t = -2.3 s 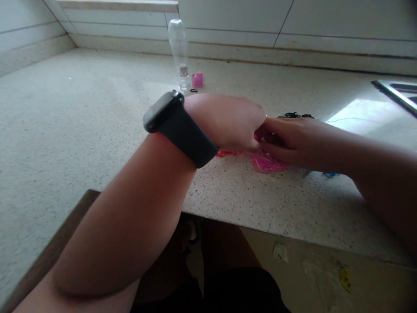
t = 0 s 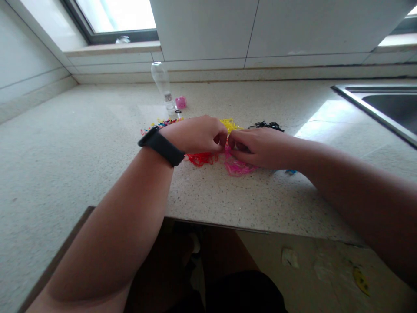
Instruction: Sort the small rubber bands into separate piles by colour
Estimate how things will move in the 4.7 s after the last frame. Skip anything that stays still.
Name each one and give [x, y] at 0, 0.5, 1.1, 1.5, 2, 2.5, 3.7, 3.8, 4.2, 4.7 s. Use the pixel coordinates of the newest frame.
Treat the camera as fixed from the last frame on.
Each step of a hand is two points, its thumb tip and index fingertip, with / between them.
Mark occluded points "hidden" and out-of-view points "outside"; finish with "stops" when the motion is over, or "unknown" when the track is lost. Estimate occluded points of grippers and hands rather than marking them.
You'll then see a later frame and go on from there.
small tangle of pink rubber bands: [227, 149] [228, 149] [229, 150] [227, 150] [225, 149] [224, 146] [236, 135] [237, 135] [231, 137] [231, 137]
left hand: [218, 148]/[224, 151] [219, 147]/[223, 151] [230, 154]/[225, 149] [226, 151]/[225, 146] [217, 148]/[217, 149] [218, 146]/[215, 147] [248, 129]/[235, 139] [246, 130]/[231, 139] [234, 132]/[223, 138] [236, 131]/[224, 138]

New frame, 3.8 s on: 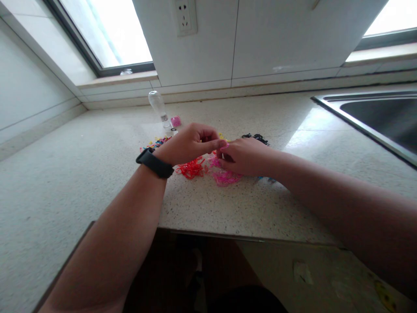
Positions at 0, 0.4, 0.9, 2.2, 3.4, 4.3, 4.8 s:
left hand: [226, 145]/[216, 153] [219, 146]/[210, 152] [220, 145]/[211, 152] [218, 148]/[210, 156] [218, 149]/[210, 157] [216, 160]/[212, 163] [216, 158]/[216, 163]

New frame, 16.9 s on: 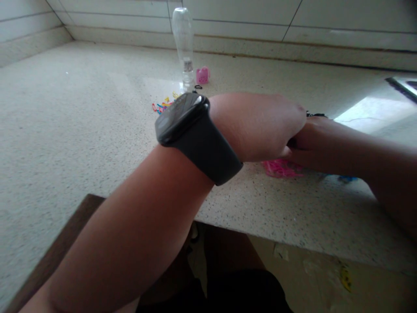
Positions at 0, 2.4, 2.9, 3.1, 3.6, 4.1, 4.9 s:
left hand: [288, 145]/[274, 142] [295, 143]/[277, 149] unknown

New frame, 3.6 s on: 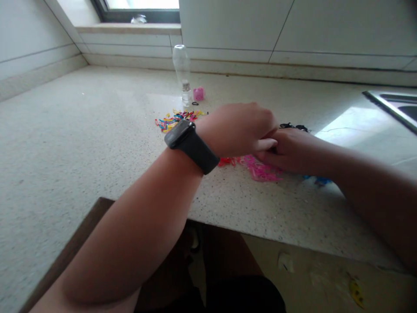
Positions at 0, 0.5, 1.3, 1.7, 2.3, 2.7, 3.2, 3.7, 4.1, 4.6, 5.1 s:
left hand: [270, 143]/[258, 145] [257, 128]/[242, 135] [242, 124]/[233, 132] [243, 123]/[232, 131] [242, 123]/[232, 132] [241, 123]/[231, 131] [242, 124]/[232, 132] [243, 125]/[233, 132] [243, 126]/[232, 133] [244, 129]/[233, 136] [243, 130]/[232, 137]
right hand: [257, 152]/[263, 155] [265, 156]/[261, 154] [268, 147]/[265, 146] [273, 148]/[271, 144] [280, 159]/[275, 152] [280, 159]/[274, 152] [278, 155]/[272, 150] [272, 160]/[268, 156] [268, 161]/[265, 158] [262, 166]/[257, 164] [262, 167]/[258, 167]

